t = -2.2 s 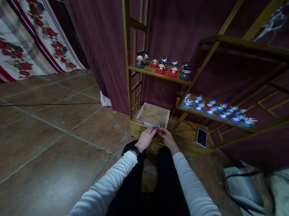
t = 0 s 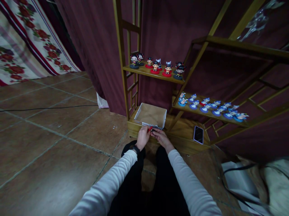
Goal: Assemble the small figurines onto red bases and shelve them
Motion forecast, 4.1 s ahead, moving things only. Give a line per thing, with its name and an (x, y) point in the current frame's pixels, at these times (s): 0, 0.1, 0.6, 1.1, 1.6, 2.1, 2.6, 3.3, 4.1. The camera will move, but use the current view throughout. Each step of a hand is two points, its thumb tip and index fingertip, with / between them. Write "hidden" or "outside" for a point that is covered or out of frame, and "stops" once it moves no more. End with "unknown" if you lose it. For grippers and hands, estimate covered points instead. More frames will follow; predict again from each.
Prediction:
right hand: (154, 133)/(152, 129) (154, 133)/(153, 129) (154, 133)/(153, 130) (156, 130)/(155, 129) (153, 131)/(153, 130) (153, 132)/(154, 132) (153, 133)/(155, 132) (155, 132)/(155, 130) (158, 135)/(158, 131)

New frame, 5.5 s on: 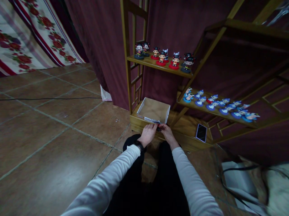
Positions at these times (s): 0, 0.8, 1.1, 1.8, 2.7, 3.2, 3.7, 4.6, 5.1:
left hand: (155, 130)/(158, 125) (157, 127)/(156, 128) (157, 127)/(157, 125) (159, 129)/(155, 124) (161, 131)/(158, 126) (160, 131)/(157, 125) stops
right hand: (158, 130)/(160, 127) (159, 128)/(158, 125) (159, 127)/(158, 124) (162, 124)/(159, 124) (164, 124)/(160, 124) (161, 125)/(159, 123) stops

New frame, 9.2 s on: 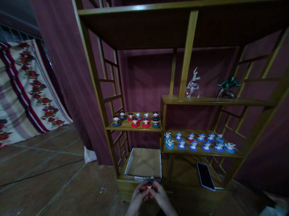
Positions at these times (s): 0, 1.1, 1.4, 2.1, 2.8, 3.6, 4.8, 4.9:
left hand: (149, 189)/(148, 182) (149, 192)/(148, 191) (149, 192)/(148, 191) (147, 190)/(144, 185) (147, 191)/(145, 183) (146, 193)/(144, 184) (147, 193)/(144, 188) (147, 193)/(144, 188)

